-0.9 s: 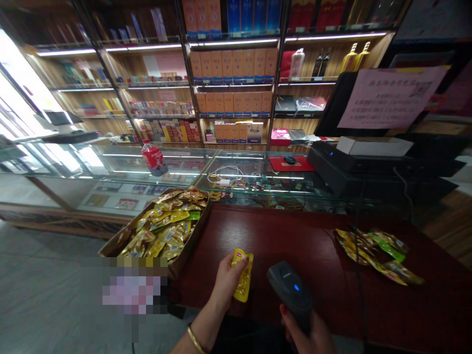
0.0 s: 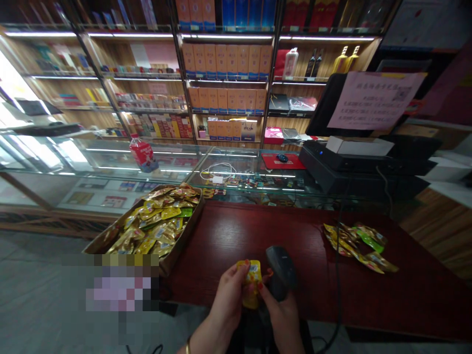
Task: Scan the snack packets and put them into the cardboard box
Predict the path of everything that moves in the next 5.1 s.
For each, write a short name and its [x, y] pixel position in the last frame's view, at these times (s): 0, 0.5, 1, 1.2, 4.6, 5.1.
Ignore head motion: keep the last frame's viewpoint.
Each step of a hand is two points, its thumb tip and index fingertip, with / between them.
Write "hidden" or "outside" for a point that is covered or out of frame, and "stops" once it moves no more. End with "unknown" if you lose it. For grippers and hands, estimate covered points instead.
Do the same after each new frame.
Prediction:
black handheld barcode scanner: [282, 271] [273, 278] [263, 285] stops
yellow snack packet: [251, 282] [231, 255] [238, 260] [239, 259] [324, 245] [324, 245]
left hand: [252, 263]/[253, 266] [230, 247]/[233, 251] [235, 252]/[238, 251] [237, 252]/[240, 252] [240, 246]/[241, 247] [244, 248]/[249, 249]

